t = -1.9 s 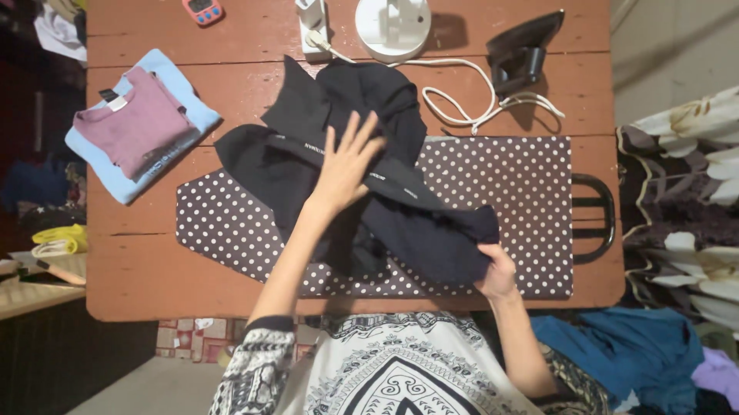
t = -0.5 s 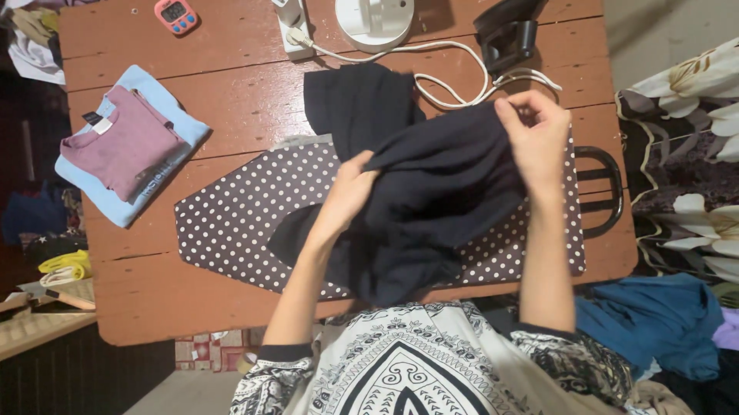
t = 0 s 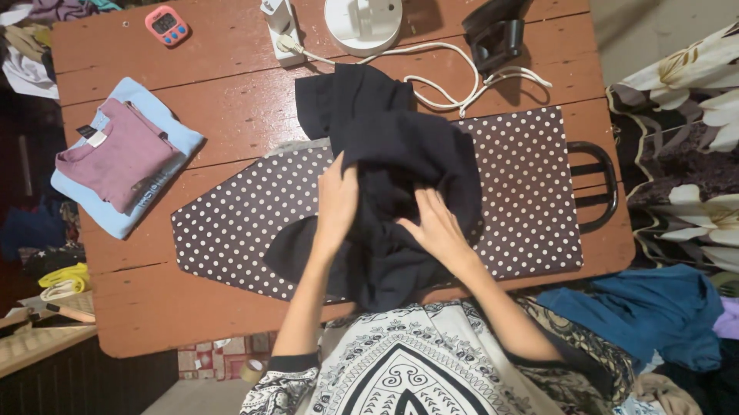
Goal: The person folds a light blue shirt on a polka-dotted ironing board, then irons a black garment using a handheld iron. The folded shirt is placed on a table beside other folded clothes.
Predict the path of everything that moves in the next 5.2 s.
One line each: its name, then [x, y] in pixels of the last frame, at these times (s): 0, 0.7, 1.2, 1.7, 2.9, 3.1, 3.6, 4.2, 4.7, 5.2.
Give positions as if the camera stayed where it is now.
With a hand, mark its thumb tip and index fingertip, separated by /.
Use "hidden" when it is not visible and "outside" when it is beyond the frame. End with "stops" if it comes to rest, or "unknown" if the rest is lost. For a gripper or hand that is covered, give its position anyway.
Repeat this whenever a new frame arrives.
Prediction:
black garment: [387, 190] [385, 207] [345, 199] [364, 208] [348, 201] [339, 188] [322, 195] [317, 197] [300, 198] [331, 204]
left hand: [352, 160]/[354, 151] [338, 204]/[316, 175] [408, 211]/[382, 187] [355, 153]/[372, 149] [242, 171]/[231, 163] [209, 184]/[195, 172] [421, 197]/[392, 171] [343, 180]/[372, 180] [335, 178]/[345, 165] [252, 203]/[239, 195]
right hand: [402, 222]/[418, 189] [496, 198]/[490, 180] [452, 150]/[444, 136] [438, 167]/[442, 168] [514, 162]/[514, 164] [600, 149]/[585, 155] [398, 257]/[399, 246] [418, 226]/[414, 200] [402, 217]/[404, 209] [616, 186]/[628, 183]

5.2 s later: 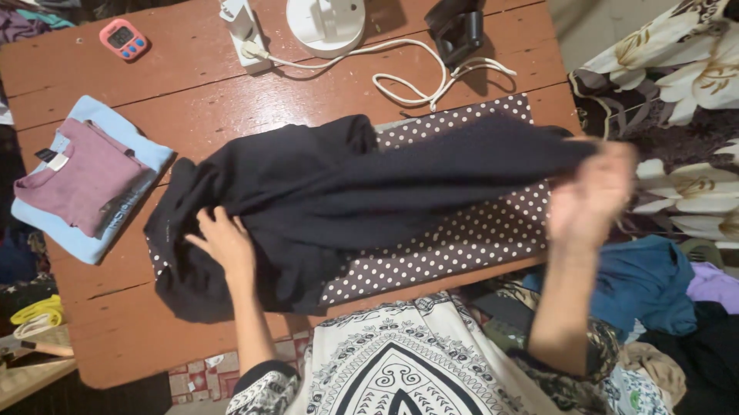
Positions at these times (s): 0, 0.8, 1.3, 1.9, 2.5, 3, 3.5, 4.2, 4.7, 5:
black garment: [318, 207] [295, 205] [290, 205] [291, 206] [287, 207] [289, 208] [317, 202] [304, 191] [292, 215] [295, 203]
left hand: [237, 217]/[223, 210] [344, 187]/[358, 186] [354, 202]/[365, 204] [373, 211]/[378, 204] [340, 195]/[365, 191] [385, 235]/[360, 189] [231, 219]/[234, 195] [270, 276]/[267, 305] [259, 262]/[282, 257] [161, 269]/[182, 241]
right hand: [594, 156]/[604, 151] [415, 220]/[427, 195] [419, 211]/[405, 201] [400, 205]/[404, 184] [394, 221]/[393, 209] [430, 185]/[436, 182] [520, 150]/[530, 136] [300, 244]/[278, 211] [292, 216]/[287, 211] [442, 105]/[443, 126]

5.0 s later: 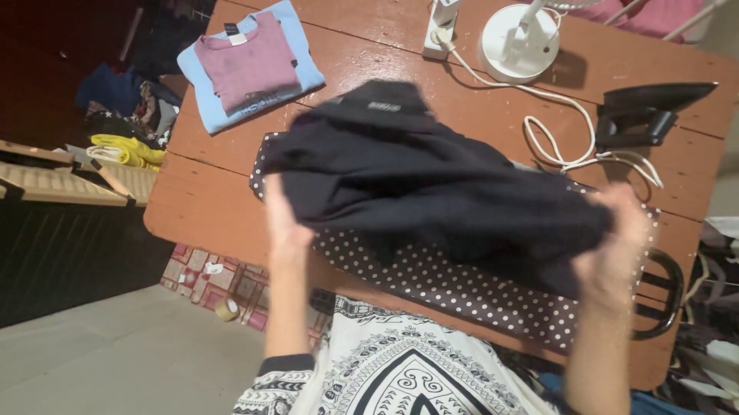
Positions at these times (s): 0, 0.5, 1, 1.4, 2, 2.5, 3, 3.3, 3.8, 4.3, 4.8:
black garment: [421, 190] [418, 224] [428, 224] [435, 225] [499, 249] [515, 256] [460, 231] [451, 220] [458, 232] [457, 228] [447, 224]
left hand: [273, 172]/[297, 160] [284, 185]/[305, 181] [324, 232]/[294, 191] [357, 212]/[362, 205] [373, 216]/[375, 216] [455, 201]/[457, 196] [359, 117]/[326, 92] [442, 282]/[394, 211] [392, 214]/[398, 204] [349, 183]/[376, 186] [415, 254]/[400, 217]
right hand: [617, 191]/[605, 208] [451, 265]/[457, 229] [482, 199]/[481, 220] [424, 232]/[436, 185] [551, 266]/[551, 254] [590, 279]/[595, 277] [509, 244]/[497, 214] [460, 237]/[448, 204] [524, 195]/[537, 178] [427, 282]/[426, 269] [446, 234]/[453, 219]

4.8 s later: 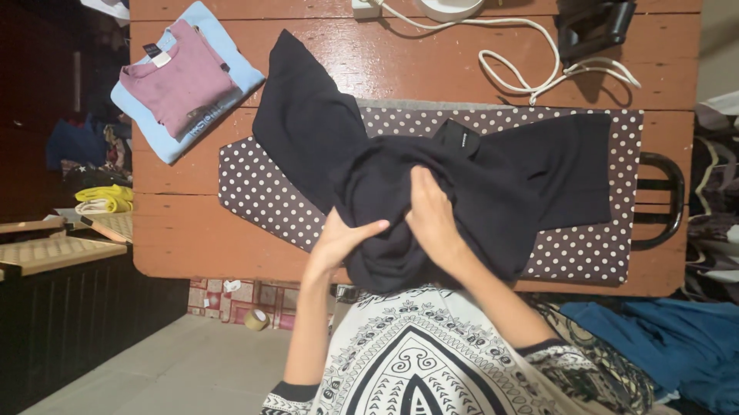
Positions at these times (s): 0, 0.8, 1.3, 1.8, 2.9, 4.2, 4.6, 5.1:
black garment: [410, 184] [417, 182] [414, 198] [409, 190] [416, 188] [403, 176] [391, 181] [393, 178]
left hand: [384, 224]/[363, 190] [337, 195]/[325, 189] [293, 178]/[255, 162] [363, 197]/[362, 182] [355, 205]/[348, 135] [241, 164]/[227, 171] [359, 192]/[352, 189] [406, 193]/[391, 170]
right hand: [413, 195]/[413, 177] [396, 191]/[394, 183] [502, 139]/[500, 131] [522, 111]/[531, 103] [452, 227]/[468, 220] [555, 126]/[578, 124] [457, 167]/[464, 157] [432, 204]/[428, 198]

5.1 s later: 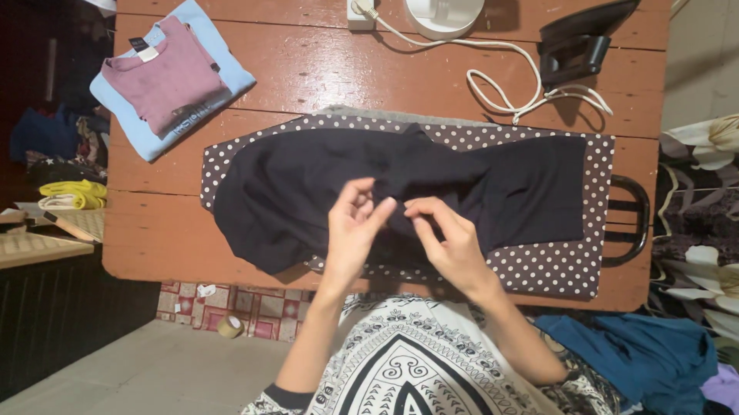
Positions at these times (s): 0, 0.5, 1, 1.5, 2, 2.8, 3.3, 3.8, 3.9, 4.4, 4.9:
black garment: [381, 190] [380, 196] [381, 203] [393, 204] [370, 196] [379, 192] [374, 193] [373, 197] [373, 197] [372, 200] [393, 199]
left hand: [393, 206]/[379, 182] [406, 227]/[387, 193] [334, 192]/[341, 177] [276, 186]/[267, 191] [401, 207]/[394, 188] [404, 227]/[405, 206] [384, 212]/[394, 205] [352, 216]/[376, 216] [351, 204]/[371, 213] [362, 205]/[389, 201] [284, 197]/[291, 179]
right hand: [418, 217]/[415, 211] [422, 206]/[434, 184] [387, 219]/[379, 206] [613, 141]/[610, 152] [397, 245]/[407, 238] [442, 203]/[442, 182] [456, 212]/[446, 218] [446, 208]/[432, 213] [431, 215]/[426, 211] [410, 219]/[400, 207] [643, 145]/[630, 155]

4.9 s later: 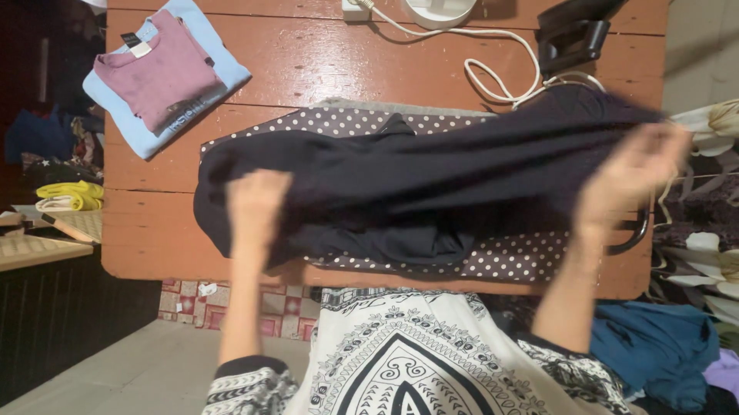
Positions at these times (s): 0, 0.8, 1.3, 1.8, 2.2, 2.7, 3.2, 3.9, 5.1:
black garment: [393, 190] [382, 210] [340, 148] [374, 147] [385, 143] [405, 132] [361, 275] [393, 192] [346, 173]
left hand: [282, 192]/[288, 174] [287, 191]/[247, 160] [151, 83]/[146, 79] [223, 200]/[178, 198] [225, 208]/[221, 195] [264, 184]/[252, 153] [135, 228]/[188, 215] [328, 217]/[275, 189] [284, 230]/[281, 223]
right hand: [645, 126]/[632, 138] [470, 229]/[476, 174] [535, 169]/[553, 167] [521, 215]/[541, 188] [426, 175]/[464, 127] [466, 115]/[475, 105] [547, 237]/[548, 236] [545, 149]/[543, 139] [281, 200]/[265, 173]

